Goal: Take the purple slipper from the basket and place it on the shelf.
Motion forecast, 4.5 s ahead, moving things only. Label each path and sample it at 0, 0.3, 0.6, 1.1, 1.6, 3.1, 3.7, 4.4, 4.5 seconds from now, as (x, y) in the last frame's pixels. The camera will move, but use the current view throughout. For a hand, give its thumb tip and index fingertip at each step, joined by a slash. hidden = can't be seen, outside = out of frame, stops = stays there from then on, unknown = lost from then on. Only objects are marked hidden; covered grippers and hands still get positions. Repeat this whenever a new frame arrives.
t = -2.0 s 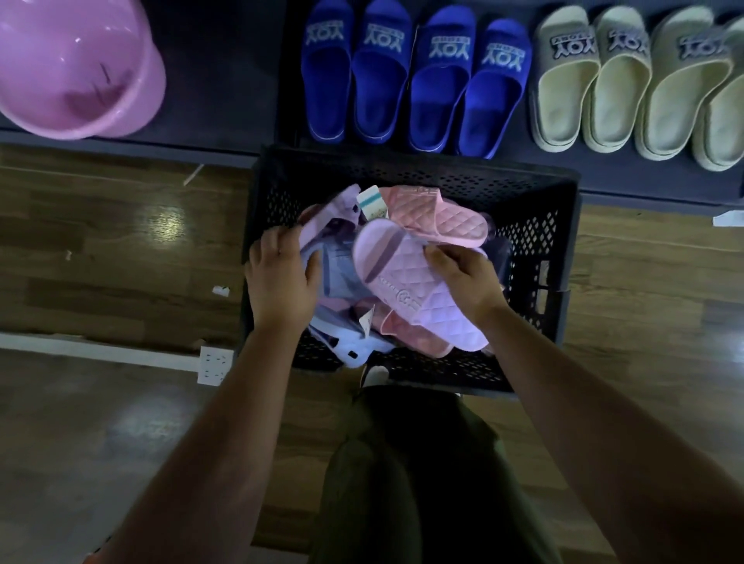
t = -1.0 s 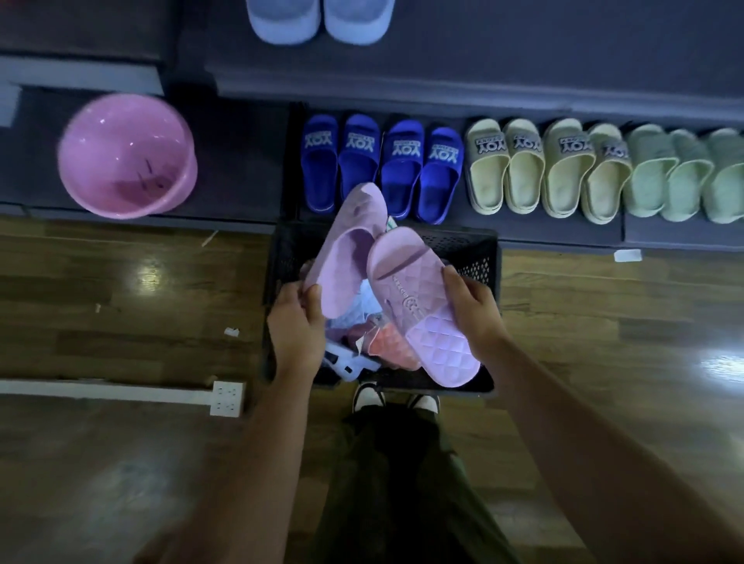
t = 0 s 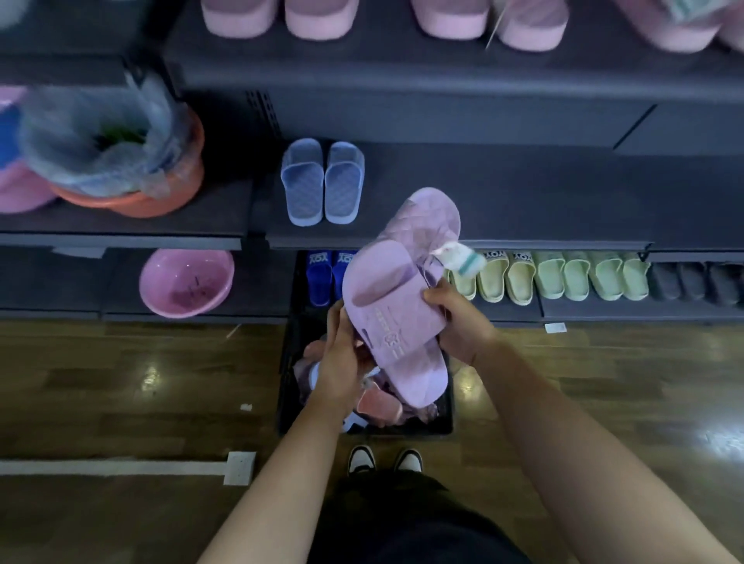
purple quilted slipper: (394, 323) (396, 302) (395, 306) (382, 261) (656, 205) outside outside outside outside
purple quilted slipper with tag: (418, 233) (413, 201) (435, 195) (467, 264) outside outside outside outside outside
left hand: (355, 305)/(363, 297) (400, 323)/(363, 278) (385, 316)/(373, 274) (362, 239)/(346, 231) (650, 153)/(647, 173) outside outside outside outside
right hand: (421, 295)/(407, 278) (413, 264)/(400, 255) (451, 213)/(419, 226) (507, 224)/(471, 228) outside outside outside outside outside

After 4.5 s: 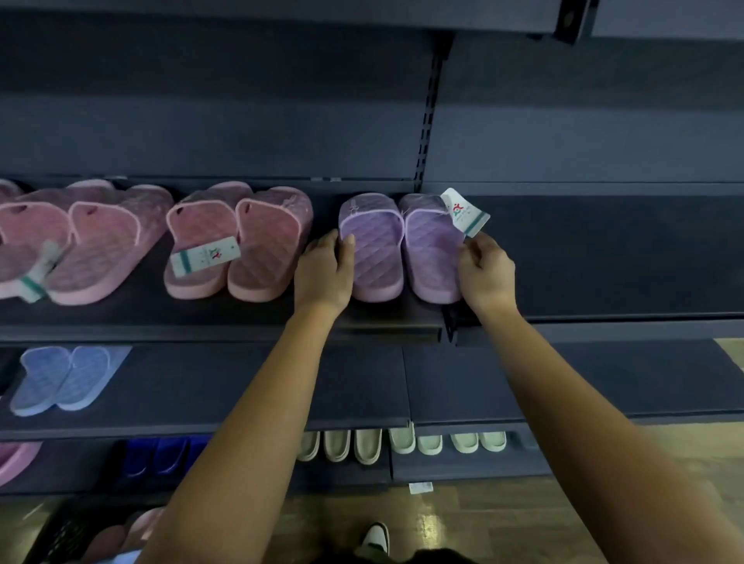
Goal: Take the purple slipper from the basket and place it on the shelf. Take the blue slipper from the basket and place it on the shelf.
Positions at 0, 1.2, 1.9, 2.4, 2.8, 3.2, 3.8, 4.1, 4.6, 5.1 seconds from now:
left hand: (347, 236)/(347, 242) outside outside outside outside outside outside outside outside outside
right hand: (466, 247)/(461, 246) outside/(75, 561) outside outside/(96, 563) outside/(111, 549) outside outside outside outside outside

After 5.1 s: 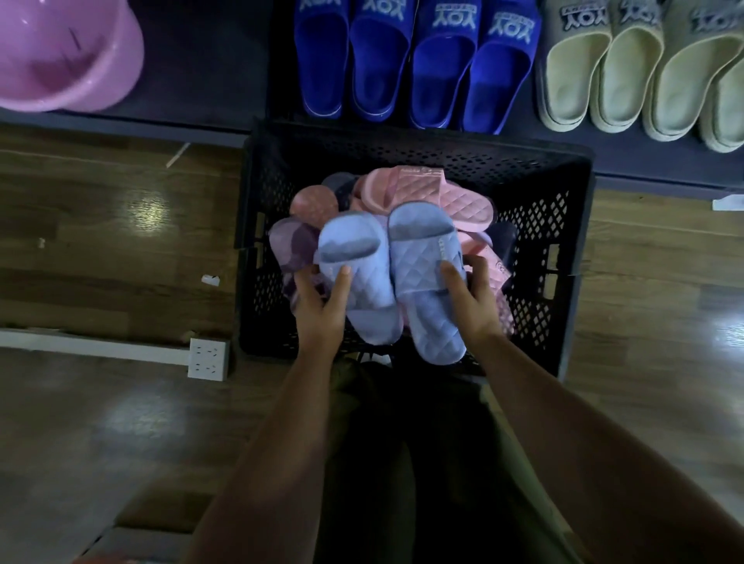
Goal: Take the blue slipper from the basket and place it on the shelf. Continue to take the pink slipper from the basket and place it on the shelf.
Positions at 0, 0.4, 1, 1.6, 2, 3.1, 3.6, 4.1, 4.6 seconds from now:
light blue quilted slipper: (428, 280) (482, 226) hidden hidden outside outside outside outside outside
light blue quilted slipper: (360, 277) (373, 227) hidden hidden outside outside hidden hidden hidden
left hand: (349, 269)/(326, 264) (353, 211)/(320, 176) unknown
right hand: (442, 264)/(450, 261) (538, 188)/(527, 197) unknown

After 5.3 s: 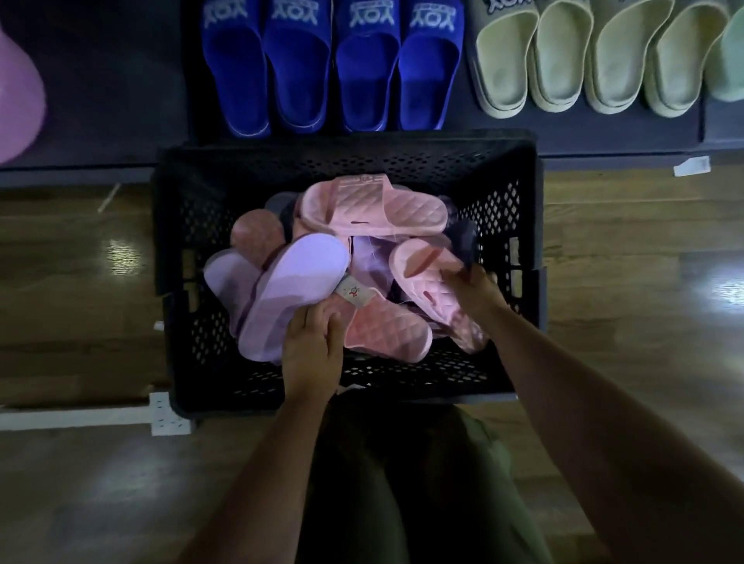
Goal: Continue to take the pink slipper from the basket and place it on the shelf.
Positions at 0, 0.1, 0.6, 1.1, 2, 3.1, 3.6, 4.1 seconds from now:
pink quilted slipper: (436, 292) (434, 296) (462, 282) (453, 289) (506, 330) hidden hidden hidden
pink quilted slipper with tag: (378, 324) (378, 324) (378, 324) (373, 323) (378, 385) hidden hidden hidden
left hand: (331, 313)/(326, 315) (332, 316)/(326, 318) (332, 320)/(327, 322) (341, 312)/(342, 326) (315, 352)/(317, 354) unknown
right hand: (443, 274)/(463, 270) (436, 281)/(457, 276) (466, 260)/(490, 261) (468, 261)/(464, 259) (569, 280)/(540, 285) unknown

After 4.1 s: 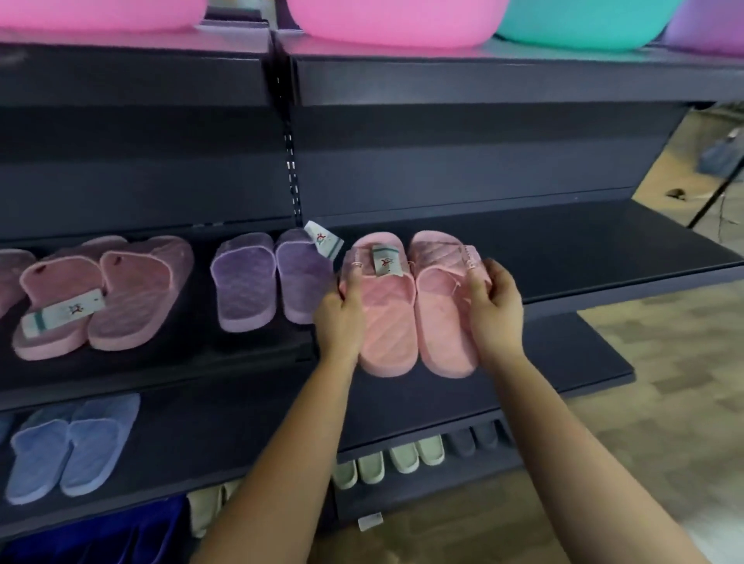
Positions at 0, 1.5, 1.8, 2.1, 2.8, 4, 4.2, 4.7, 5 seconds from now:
pink quilted slipper: (446, 302) (458, 251) (467, 249) (479, 253) hidden hidden hidden hidden hidden
pink quilted slipper with tag: (381, 303) (414, 255) (423, 253) (432, 258) hidden hidden hidden hidden hidden
left hand: (352, 266)/(360, 281) (392, 233)/(378, 231) (389, 246)/(376, 238) (334, 328)/(307, 322) outside outside outside outside outside
right hand: (474, 269)/(481, 260) (467, 232)/(463, 226) (469, 240)/(461, 226) (385, 287)/(369, 270) outside outside outside outside outside

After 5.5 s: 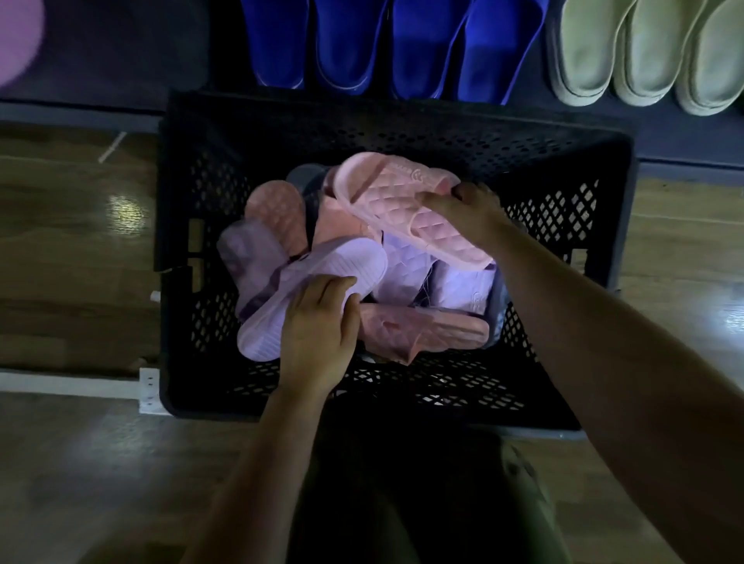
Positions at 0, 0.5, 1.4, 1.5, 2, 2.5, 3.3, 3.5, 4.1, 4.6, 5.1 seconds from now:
pink quilted slipper: (413, 209) (451, 265) (453, 275) (441, 270) (419, 267) (431, 268) hidden hidden hidden hidden hidden
pink quilted slipper: (413, 330) (411, 331) (369, 272) (365, 271) (343, 279) (333, 268) hidden hidden hidden hidden hidden
left hand: (352, 295)/(352, 283) (358, 319)/(353, 335) (398, 249)/(388, 249) (388, 236)/(379, 234) (351, 272)/(273, 267) (335, 267)/(289, 257) unknown
right hand: (417, 195)/(444, 202) (480, 248)/(488, 264) (480, 272)/(481, 269) (467, 263)/(465, 260) (442, 258)/(439, 253) (462, 258)/(456, 258) unknown

